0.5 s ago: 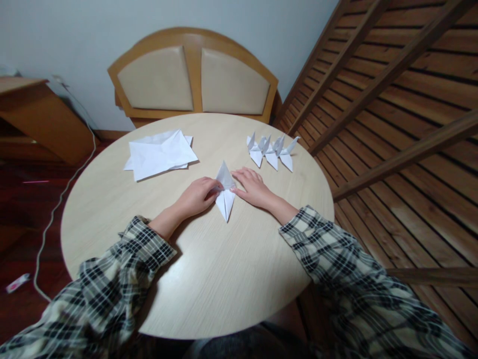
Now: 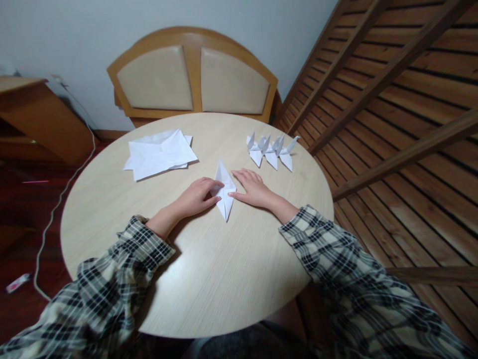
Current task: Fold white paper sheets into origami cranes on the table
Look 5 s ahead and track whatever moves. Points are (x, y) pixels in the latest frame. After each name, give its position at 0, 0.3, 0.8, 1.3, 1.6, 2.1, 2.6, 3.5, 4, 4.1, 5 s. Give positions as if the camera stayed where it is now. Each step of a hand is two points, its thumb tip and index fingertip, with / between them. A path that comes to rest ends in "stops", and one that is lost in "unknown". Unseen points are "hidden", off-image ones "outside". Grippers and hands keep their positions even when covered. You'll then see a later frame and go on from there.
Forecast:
left hand: (220, 197)/(224, 188) (220, 197)/(225, 188) (220, 197)/(225, 188) (221, 199)/(225, 188) (224, 208)/(225, 190) (226, 215)/(225, 189) (216, 195)/(219, 177) (213, 192)/(214, 179) (213, 190)/(215, 187) (213, 188)/(215, 186) (218, 194)/(223, 187)
right hand: (228, 195)/(230, 171) (227, 200)/(231, 169) (226, 212)/(224, 173) (227, 221)/(219, 179) (226, 219)/(218, 181) (234, 183)/(231, 172) (234, 188)/(230, 182) (235, 187)/(233, 187) (234, 187)/(229, 183) stops

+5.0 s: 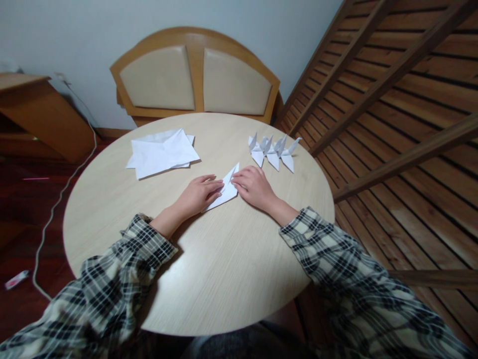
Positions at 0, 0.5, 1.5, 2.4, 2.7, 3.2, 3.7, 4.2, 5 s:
left hand: (220, 194)/(225, 187) (221, 195)/(223, 193) (226, 200)/(225, 183) (222, 196)/(225, 183) (218, 195)/(225, 186) (223, 199)/(224, 193) (224, 197)/(222, 196) (222, 194)/(222, 194) (213, 193)/(221, 190)
right hand: (233, 185)/(227, 184) (221, 203)/(219, 184) unknown

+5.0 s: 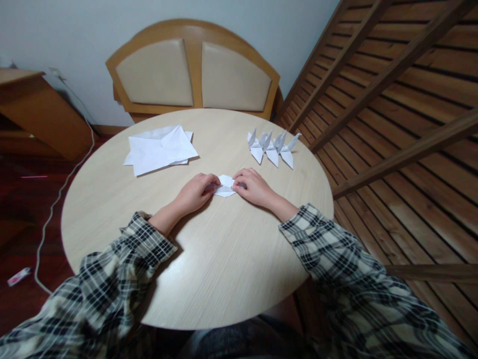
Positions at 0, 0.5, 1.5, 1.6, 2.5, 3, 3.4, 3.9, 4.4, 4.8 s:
left hand: (211, 190)/(220, 186) (211, 190)/(224, 189) (208, 190)/(223, 190) (208, 191)/(223, 190) (210, 190)/(222, 192) (213, 191)/(222, 193) (215, 192)/(223, 192) (222, 194)/(221, 189) (221, 196)/(224, 189) (214, 190)/(223, 186)
right hand: (233, 187)/(233, 189) (234, 187)/(235, 187) (242, 188)/(234, 188) (243, 188)/(235, 188) (241, 186)/(226, 186) (243, 186)/(228, 190) (243, 184)/(232, 188) (239, 192)/(227, 197) (238, 191)/(227, 196) (240, 189)/(229, 193)

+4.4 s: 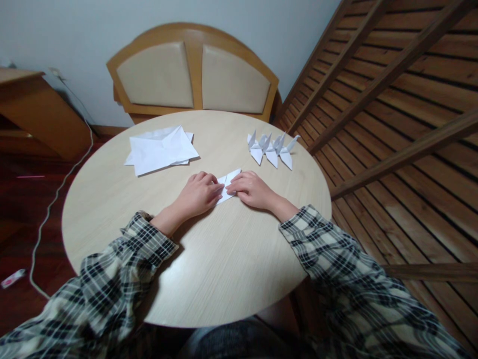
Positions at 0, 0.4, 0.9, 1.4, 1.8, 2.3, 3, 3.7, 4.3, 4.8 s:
left hand: (221, 196)/(224, 189) (214, 190)/(224, 186) (215, 192)/(226, 191) (217, 192)/(225, 191) (221, 194)/(226, 192) (226, 198)/(226, 192) (223, 192)/(225, 191) (219, 192)/(225, 190) (212, 193)/(226, 190) (211, 194)/(225, 189)

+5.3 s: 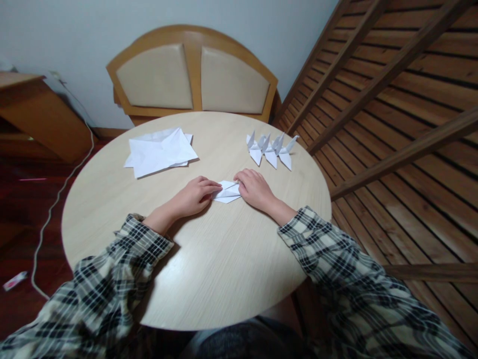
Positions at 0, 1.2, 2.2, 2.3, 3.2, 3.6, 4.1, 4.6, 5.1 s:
left hand: (211, 196)/(225, 191) (223, 202)/(222, 173) (217, 190)/(215, 191) (216, 187)/(216, 189) (212, 193)/(222, 191) (216, 197)/(225, 191) (213, 194)/(217, 193) (217, 197)/(217, 197) (219, 197)/(215, 197)
right hand: (240, 184)/(234, 182) (230, 184)/(233, 187) (230, 191)/(225, 193) (232, 191)/(223, 191) (232, 193)/(230, 195) (235, 192)/(231, 193) (235, 194)/(229, 193) stops

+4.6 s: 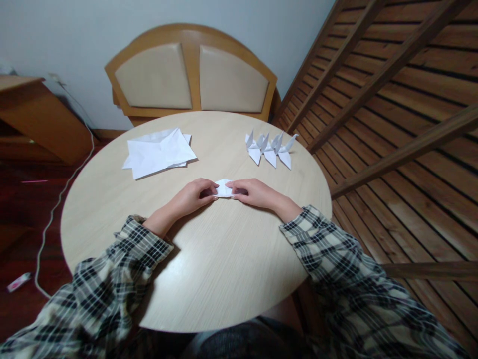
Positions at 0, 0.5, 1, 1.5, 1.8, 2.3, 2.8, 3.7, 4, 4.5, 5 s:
left hand: (215, 197)/(216, 197) (217, 197)/(214, 197) (217, 195)/(218, 193) (216, 193)/(218, 191) (212, 192)/(219, 190) (212, 192)/(224, 192) (215, 192)/(225, 193) (214, 192)/(221, 191) (216, 194)/(220, 192) (224, 199)/(219, 193) (217, 199)/(225, 191)
right hand: (233, 197)/(227, 195) (233, 196)/(228, 195) (232, 194)/(232, 196) (232, 191)/(235, 193) (234, 190)/(237, 191) (236, 190)/(237, 189) (243, 189)/(237, 188) (236, 190)/(228, 190) (236, 192)/(227, 194) (235, 193)/(223, 195) (234, 197)/(227, 196)

